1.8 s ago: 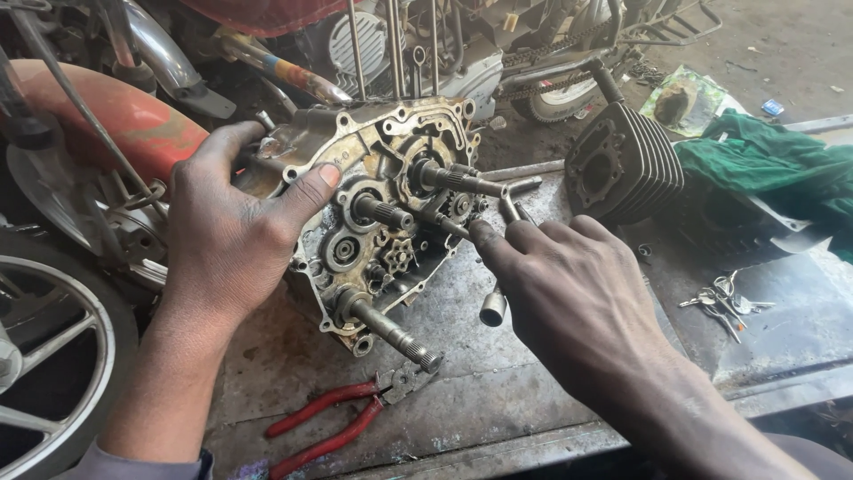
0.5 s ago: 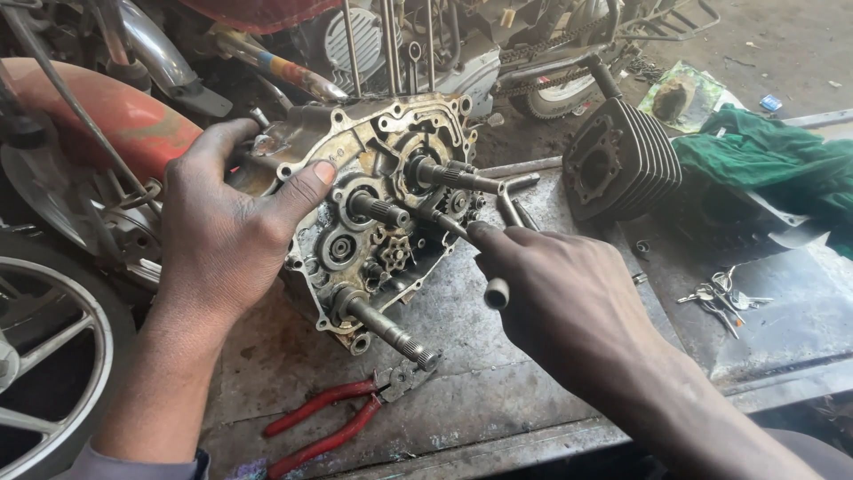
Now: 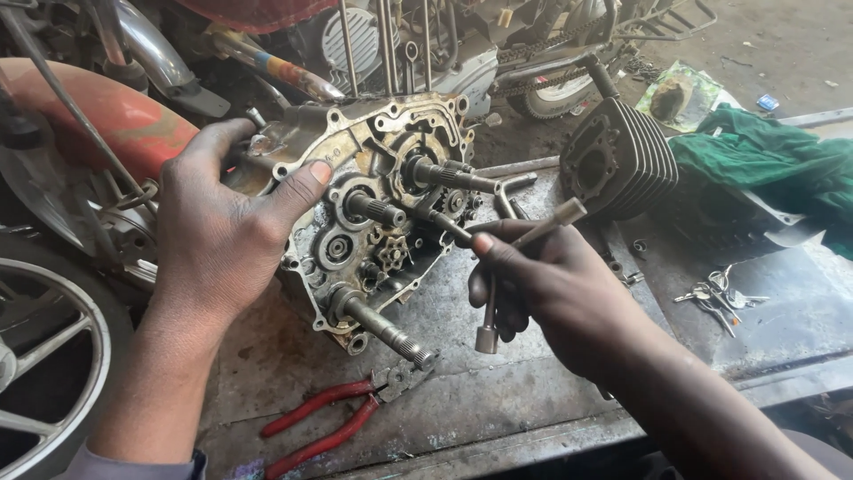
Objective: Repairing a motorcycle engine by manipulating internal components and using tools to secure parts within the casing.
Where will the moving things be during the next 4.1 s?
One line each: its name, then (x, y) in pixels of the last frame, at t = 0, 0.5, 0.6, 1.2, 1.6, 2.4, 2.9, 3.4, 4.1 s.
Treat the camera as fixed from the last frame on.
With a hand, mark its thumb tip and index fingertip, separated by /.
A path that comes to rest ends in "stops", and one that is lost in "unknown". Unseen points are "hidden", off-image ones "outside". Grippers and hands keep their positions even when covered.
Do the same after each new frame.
right hand: (477, 241)/(464, 241) (473, 264)/(489, 274) (484, 260)/(495, 268) (475, 249)/(457, 242) (480, 273)/(469, 275) (462, 267)/(458, 275) (506, 272)/(498, 275) (506, 280)/(470, 248) (484, 266)/(499, 275)

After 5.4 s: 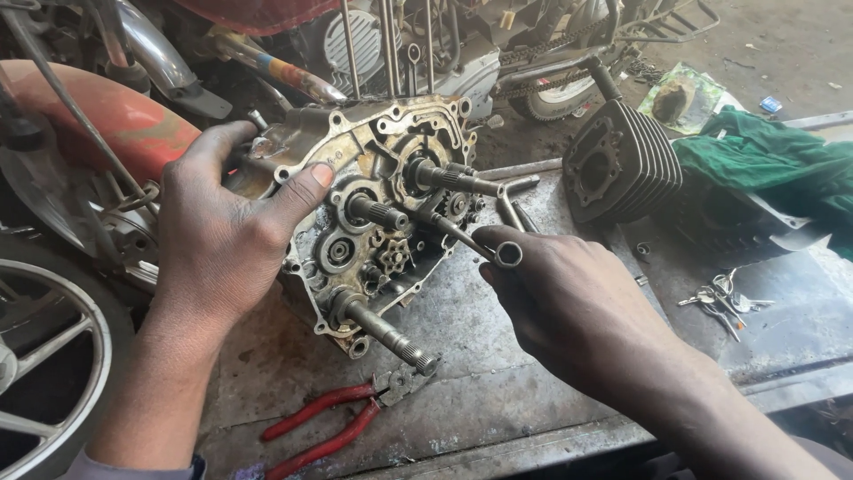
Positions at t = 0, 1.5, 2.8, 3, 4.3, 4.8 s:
left hand: (324, 167)/(278, 137) (322, 167)/(288, 147) (323, 168)/(287, 152) (321, 167)/(288, 151) (319, 168)/(281, 145) (320, 166)/(285, 153)
right hand: (492, 277)/(510, 284) (489, 273)/(472, 254) (516, 273)/(489, 258) (515, 267)/(478, 227) (476, 242)/(477, 272) (475, 261)/(509, 287)

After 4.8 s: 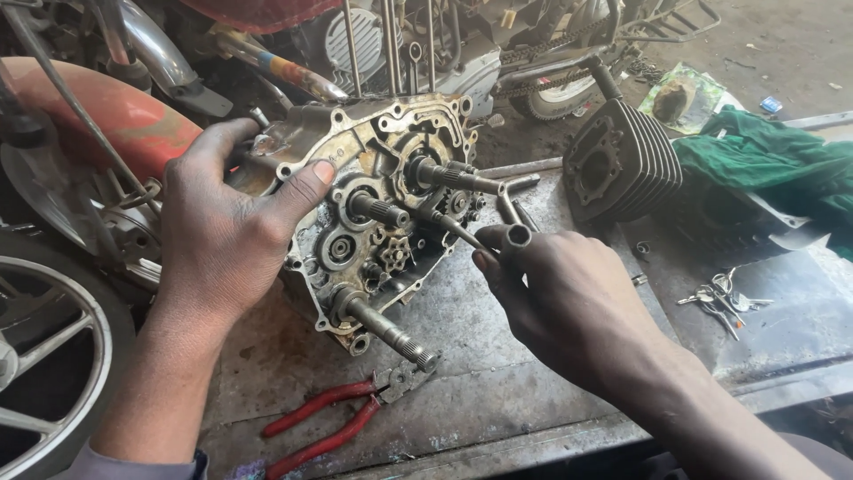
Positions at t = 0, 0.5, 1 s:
right hand: (478, 259)/(512, 285) (492, 284)/(493, 259) (500, 277)/(490, 258)

